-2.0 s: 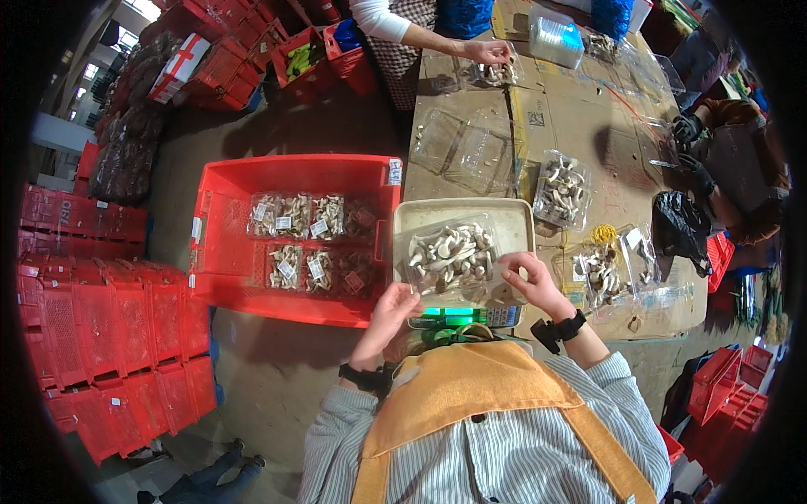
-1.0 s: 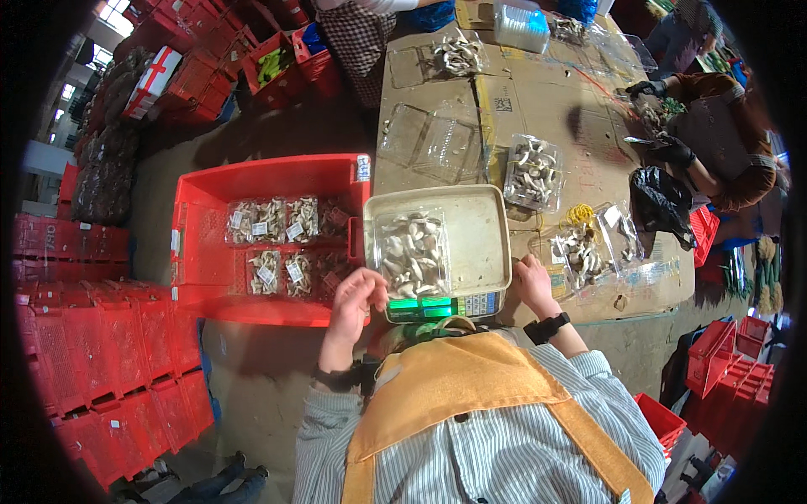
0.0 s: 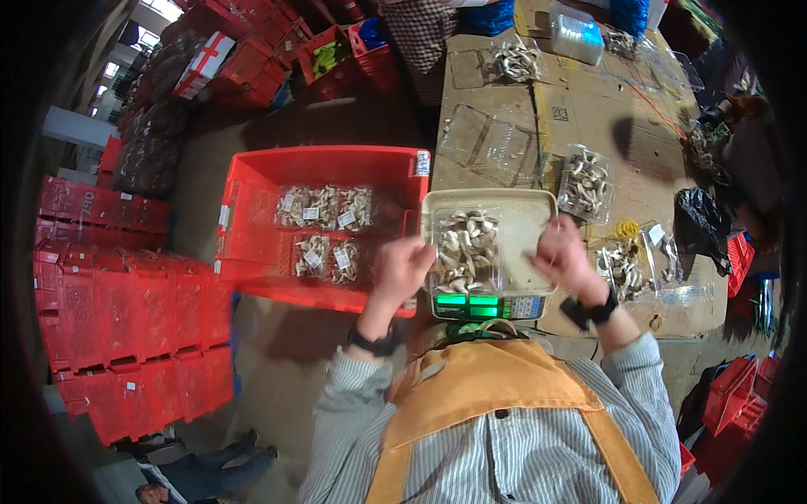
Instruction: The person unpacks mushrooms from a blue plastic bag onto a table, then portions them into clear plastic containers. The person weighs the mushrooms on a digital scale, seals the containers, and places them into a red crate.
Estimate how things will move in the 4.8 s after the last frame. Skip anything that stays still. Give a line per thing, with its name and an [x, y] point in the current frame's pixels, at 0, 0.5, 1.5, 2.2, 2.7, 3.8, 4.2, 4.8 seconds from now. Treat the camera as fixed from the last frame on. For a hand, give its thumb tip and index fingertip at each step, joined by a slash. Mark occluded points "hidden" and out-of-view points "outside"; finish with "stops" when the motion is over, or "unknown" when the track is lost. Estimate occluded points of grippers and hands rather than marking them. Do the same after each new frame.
full clear mushroom container: [467, 252] [466, 254] [482, 249] [482, 249] [482, 249] [503, 245] [665, 303] [660, 338]
thin rubber band: [479, 256] [469, 220] hidden hidden hidden hidden hidden hidden
left hand: [434, 245]/[417, 259] [439, 211]/[420, 229] [413, 248]/[416, 241] [404, 253]/[407, 250] [378, 249]/[382, 245] [473, 264]/[468, 240] [555, 268]/[558, 258] [591, 260]/[583, 260]
right hand: [528, 260]/[547, 264] [503, 232]/[510, 224] [531, 251]/[536, 235] [580, 260]/[582, 253] [581, 268]/[583, 262] [518, 277]/[530, 263] [664, 329]/[666, 325] [656, 358]/[656, 360]

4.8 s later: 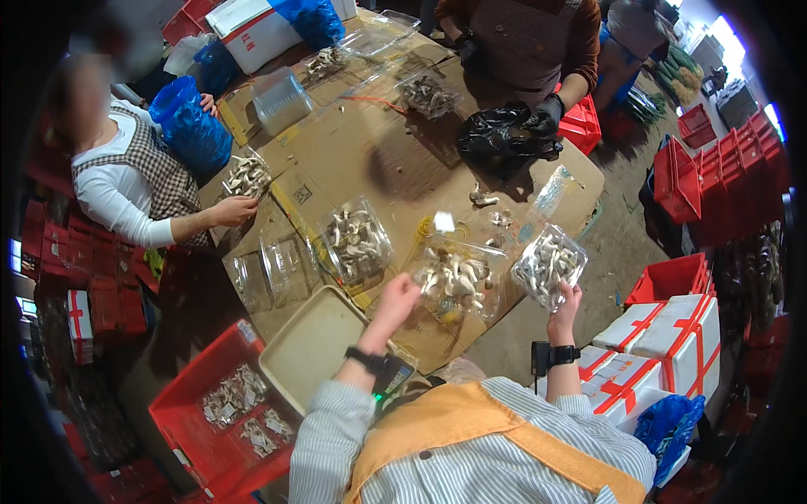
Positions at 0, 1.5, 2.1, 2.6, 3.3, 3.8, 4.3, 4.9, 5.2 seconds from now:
full clear mushroom container: [550, 266] [470, 243] stops
partly filled clear mushroom container: [456, 271] [311, 365] [324, 370] [299, 397] [307, 408] [311, 405] [310, 393] [321, 384] [326, 384]
white label sticker: [444, 222] [260, 350] [284, 331] [262, 376] [278, 382] [288, 366] [299, 351] [472, 240] [469, 243]
left hand: [416, 288]/[410, 294] [318, 409]/[316, 413] [326, 405]/[322, 413] [276, 389]/[301, 372] [303, 390]/[304, 385] [306, 386]/[308, 385] [303, 385]/[304, 384] [287, 366]/[291, 364] [290, 369]/[288, 366]
right hand: [563, 282]/[569, 278] [383, 247]/[400, 233] [319, 291]/[309, 264] [325, 395]/[315, 375] [311, 385]/[303, 381] [308, 361]/[300, 356] [310, 328]/[317, 332] [482, 250]/[481, 246] [480, 265]/[478, 250]

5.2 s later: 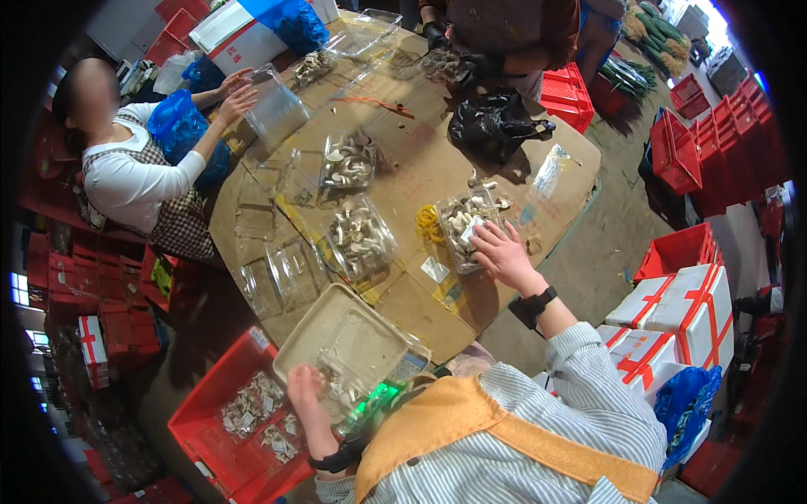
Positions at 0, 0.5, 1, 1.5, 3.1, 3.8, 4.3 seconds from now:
full clear mushroom container: [472, 228] [472, 231] [516, 216] [527, 228] [266, 454] stops
partly filled clear mushroom container: [340, 381] [332, 385] [354, 253] [439, 226] hidden hidden hidden
white label sticker: [472, 229] [472, 233] [529, 218] [538, 231] hidden hidden hidden
left hand: [304, 369]/[302, 366] [306, 405]/[295, 407] [330, 291]/[325, 294] [419, 243]/[421, 247] [273, 451]/[247, 451] [292, 452]/[254, 451] [288, 455]/[253, 438]
right hand: [485, 249]/[481, 235] [490, 242]/[506, 242] [547, 234]/[541, 228] [558, 251]/[556, 230] [322, 414]/[323, 410] [323, 419]/[323, 414] [324, 422]/[324, 417]

